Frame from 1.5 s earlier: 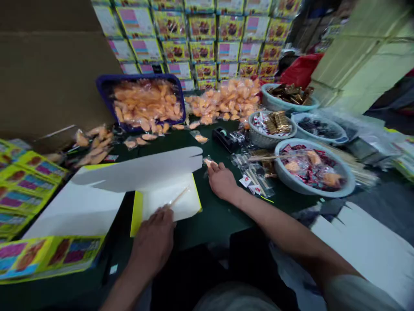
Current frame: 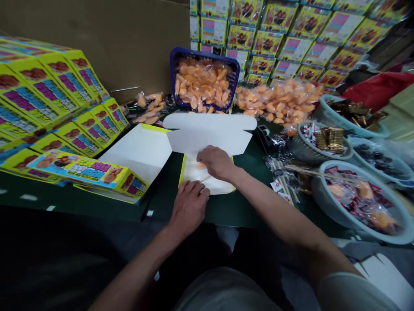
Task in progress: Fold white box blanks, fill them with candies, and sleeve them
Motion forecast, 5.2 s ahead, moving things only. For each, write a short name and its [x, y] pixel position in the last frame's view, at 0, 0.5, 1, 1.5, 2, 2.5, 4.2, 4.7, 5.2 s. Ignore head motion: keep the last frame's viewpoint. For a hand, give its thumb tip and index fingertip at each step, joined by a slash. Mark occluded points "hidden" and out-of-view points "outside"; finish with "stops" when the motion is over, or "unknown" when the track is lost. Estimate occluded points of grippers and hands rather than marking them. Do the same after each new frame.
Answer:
yellow printed candy box: [208, 162] [195, 150] stops
wrapped orange oval candy: hidden hidden [243, 181] [232, 203] [219, 172] [212, 177] hidden hidden hidden
small red patterned sachet: hidden hidden hidden hidden hidden hidden hidden [339, 193] [330, 190]
left hand: [206, 197]/[210, 195] [204, 192]/[202, 187] [203, 190]/[204, 185] [239, 207]/[238, 200] [203, 184]/[197, 169] [208, 185]/[213, 181] unknown
right hand: [206, 160]/[200, 163] [207, 167]/[200, 167] [249, 192]/[250, 186] [242, 212]/[240, 208] [227, 164]/[226, 162] [226, 174]/[224, 169] outside outside outside

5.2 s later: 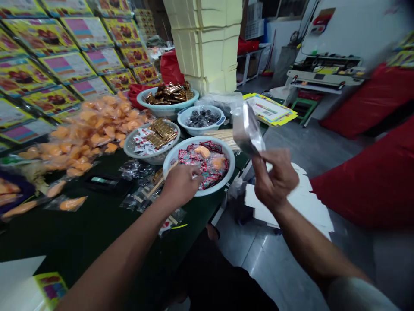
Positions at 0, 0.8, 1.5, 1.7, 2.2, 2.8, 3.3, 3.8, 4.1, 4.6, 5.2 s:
small foil tray: [248, 130] [133, 310] [135, 296] [134, 297] [131, 294] [126, 297] [125, 301] [117, 308] [117, 303] [122, 290] [115, 299]
small white and red sachet: hidden hidden hidden outside [121, 300] hidden hidden hidden hidden hidden hidden
small red patterned sachet: [198, 177] [162, 265] [154, 272] [154, 272] [154, 272] [154, 272] [154, 272] hidden hidden hidden hidden
clear packet of dark candy: hidden hidden hidden hidden [137, 206] [137, 206] [135, 214] [121, 298] [124, 296] stops
wrapped orange chunky candy: [189, 178] [189, 178] [189, 178] [189, 178] [189, 178] [189, 178] [189, 178] [189, 178] [189, 178] [173, 189] [137, 213]
left hand: [201, 179]/[199, 181] [126, 299]/[131, 304] outside/[123, 298] [111, 310]/[118, 295] outside/[113, 294] outside/[144, 288] outside/[141, 292] outside/[134, 299] outside/[133, 293] [129, 310]/[138, 282] outside/[134, 285]
right hand: [253, 159]/[251, 155] outside outside outside outside/[147, 308] [148, 271]/[148, 263] [136, 218]/[139, 210] [134, 300]/[136, 302] [143, 261]/[141, 259] [180, 175]/[185, 172] [127, 216]/[140, 198]

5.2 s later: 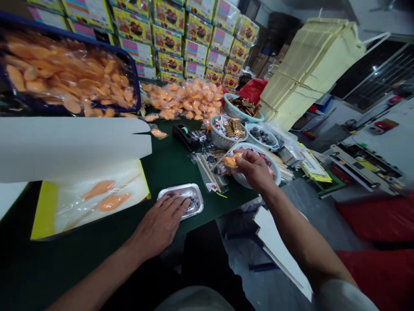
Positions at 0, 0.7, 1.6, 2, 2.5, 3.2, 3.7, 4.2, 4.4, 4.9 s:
small foil tray: [182, 201] [182, 204] [182, 204] [183, 204] [183, 204] [183, 204] [180, 206] [180, 207] [181, 201] [104, 219]
wrapped orange chunky candy: [231, 161] [179, 238] [187, 211] [186, 204] [185, 204] [185, 204] hidden hidden hidden hidden
gold foil packet: hidden hidden hidden hidden hidden [206, 153] [184, 202] [182, 205] [181, 201] [105, 218]
left hand: [178, 217]/[191, 203] [172, 228]/[169, 218] [175, 225]/[190, 203] [179, 214]/[185, 199] [174, 220]/[184, 201] [175, 222]/[182, 200] [178, 226]/[182, 205] [175, 231]/[176, 208] [116, 230]/[119, 213] [110, 266]/[85, 259]
right hand: [237, 158]/[234, 154] [186, 242]/[188, 238] [195, 211]/[199, 208] [194, 203]/[194, 200] [214, 156]/[215, 155] [210, 152]/[212, 143] [190, 198]/[198, 197] [191, 218]/[184, 206] [192, 214]/[187, 202] [127, 228]/[115, 216]

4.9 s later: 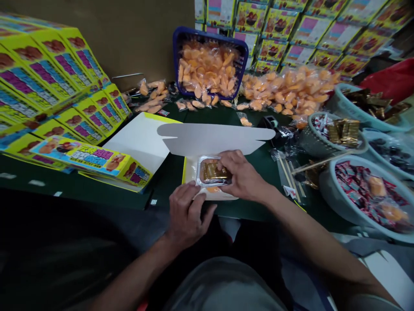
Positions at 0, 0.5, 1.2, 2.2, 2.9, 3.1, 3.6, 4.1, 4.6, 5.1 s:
yellow printed candy box: [212, 168] [212, 168] [216, 173] [214, 187] [214, 207] [218, 208] [226, 162] [227, 164] [230, 179] [236, 182]
left hand: [212, 204]/[209, 191] [196, 185]/[183, 160] [185, 163]/[179, 154] [197, 180]/[193, 171] [203, 222]/[216, 208] [201, 223]/[218, 206] [212, 163]/[220, 142] [210, 168]/[223, 151] [214, 179]/[226, 162] [215, 181]/[226, 164]
right hand: [223, 185]/[222, 173] [250, 162]/[263, 150] [247, 171]/[247, 166] [223, 193]/[220, 166] [226, 250]/[221, 201] [242, 230]/[227, 205] [240, 166]/[228, 142] [236, 174]/[229, 153] [241, 185]/[232, 164] [272, 188]/[262, 170]

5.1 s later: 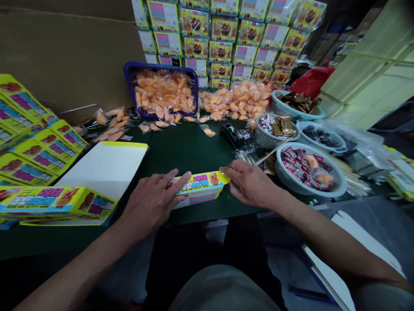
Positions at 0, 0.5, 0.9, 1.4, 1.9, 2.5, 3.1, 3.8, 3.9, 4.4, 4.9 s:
yellow printed candy box: [197, 188] [191, 188] [192, 188] [187, 185] [186, 185] [187, 183] [190, 184] [189, 191] [185, 189] stops
left hand: [180, 193]/[189, 175] [186, 190]/[190, 173] [186, 191]/[194, 172] [198, 188]/[214, 172] [196, 191]/[212, 171] [199, 189]/[218, 174] [200, 191]/[220, 168] [189, 197]/[204, 176] [188, 197]/[199, 176] [163, 203]/[177, 185] [169, 207]/[156, 178]
right hand: [230, 186]/[219, 172] [226, 172]/[218, 170] [222, 179]/[218, 174] [224, 190]/[221, 173] [220, 177]/[221, 182] [222, 189]/[222, 169] [226, 181]/[220, 170] [212, 190]/[209, 177] [207, 192]/[202, 178] [203, 196]/[189, 181] [206, 193]/[188, 183]

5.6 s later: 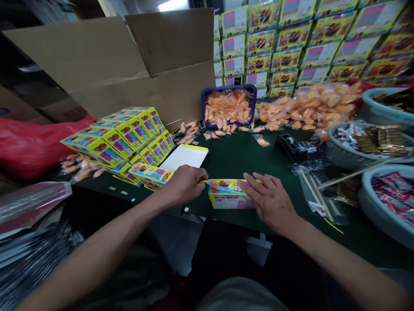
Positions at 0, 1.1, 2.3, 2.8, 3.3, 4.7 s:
yellow printed candy box: [232, 194] [234, 192] [241, 186] [245, 176] [249, 167] [250, 165]
left hand: [200, 184]/[207, 183] [209, 211]/[212, 185] [234, 185]/[244, 174] unknown
right hand: [252, 197]/[239, 184] [249, 199]/[240, 182] [254, 185]/[247, 174] [285, 206]/[283, 193] [315, 195]/[314, 198] [296, 140]/[298, 144]

